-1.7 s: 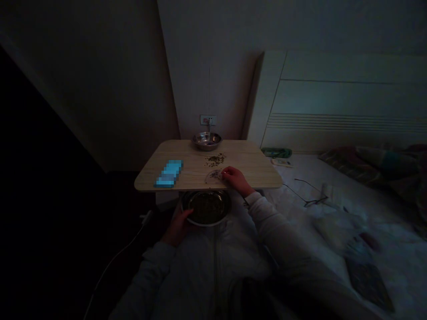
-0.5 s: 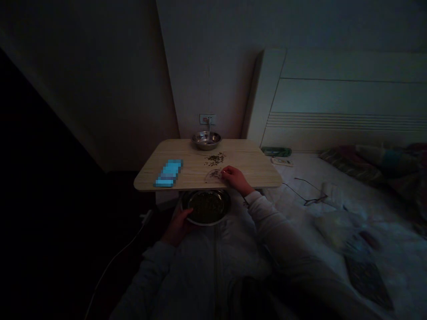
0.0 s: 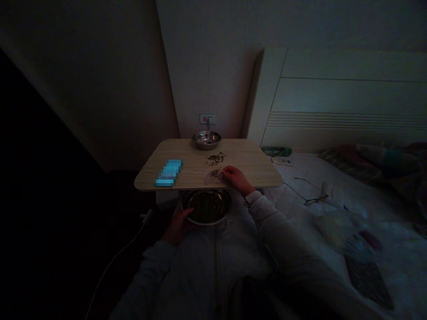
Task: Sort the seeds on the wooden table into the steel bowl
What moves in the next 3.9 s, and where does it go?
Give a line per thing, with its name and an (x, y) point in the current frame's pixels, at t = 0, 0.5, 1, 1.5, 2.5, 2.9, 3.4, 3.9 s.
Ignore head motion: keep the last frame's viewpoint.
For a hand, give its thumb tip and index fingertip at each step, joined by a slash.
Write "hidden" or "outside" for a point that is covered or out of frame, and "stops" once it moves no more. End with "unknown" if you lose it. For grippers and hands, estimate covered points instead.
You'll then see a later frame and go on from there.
clear plastic scraper: (214, 177) (213, 178) (213, 178) (213, 179) (227, 171) stops
right hand: (221, 174)/(221, 176) (221, 175)/(221, 177) (221, 175)/(221, 177) (220, 176)/(221, 178) (235, 167)/(235, 169) stops

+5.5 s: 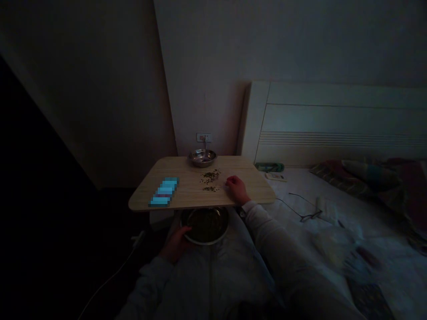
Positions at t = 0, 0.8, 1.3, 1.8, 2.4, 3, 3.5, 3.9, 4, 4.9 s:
right hand: (227, 183)/(226, 181) (233, 184)/(232, 186) (230, 186)/(230, 187) (230, 186)/(229, 188) (229, 187)/(229, 188) (228, 187)/(229, 189) (225, 186)/(226, 188) (227, 185)/(227, 186) (228, 185)/(228, 186) (224, 189)/(224, 190)

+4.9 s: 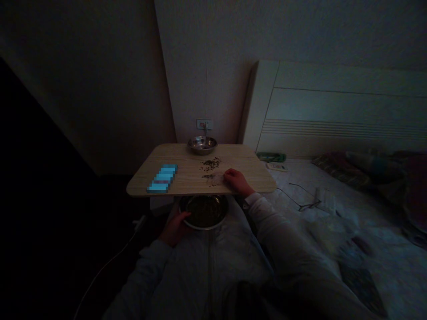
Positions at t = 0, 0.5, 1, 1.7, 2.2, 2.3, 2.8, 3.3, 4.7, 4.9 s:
clear plastic scraper: (216, 179) (215, 181) (214, 183) (213, 186) (216, 180) (218, 176) (216, 169) (212, 172) (211, 179) (211, 179)
right hand: (224, 177)/(224, 178) (223, 179)/(223, 180) (223, 180)/(223, 181) (223, 182)/(223, 184) (224, 178)/(224, 179) (226, 174)/(226, 176) (222, 170)/(221, 167) (221, 174)/(218, 171) (220, 178)/(217, 177) (219, 177)/(218, 177)

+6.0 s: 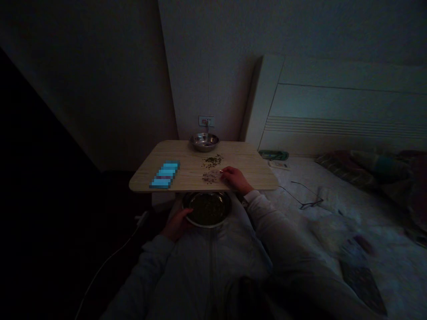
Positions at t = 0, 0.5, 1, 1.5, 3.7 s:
clear plastic scraper: (213, 176) (213, 177) (213, 176) (212, 179) (244, 180)

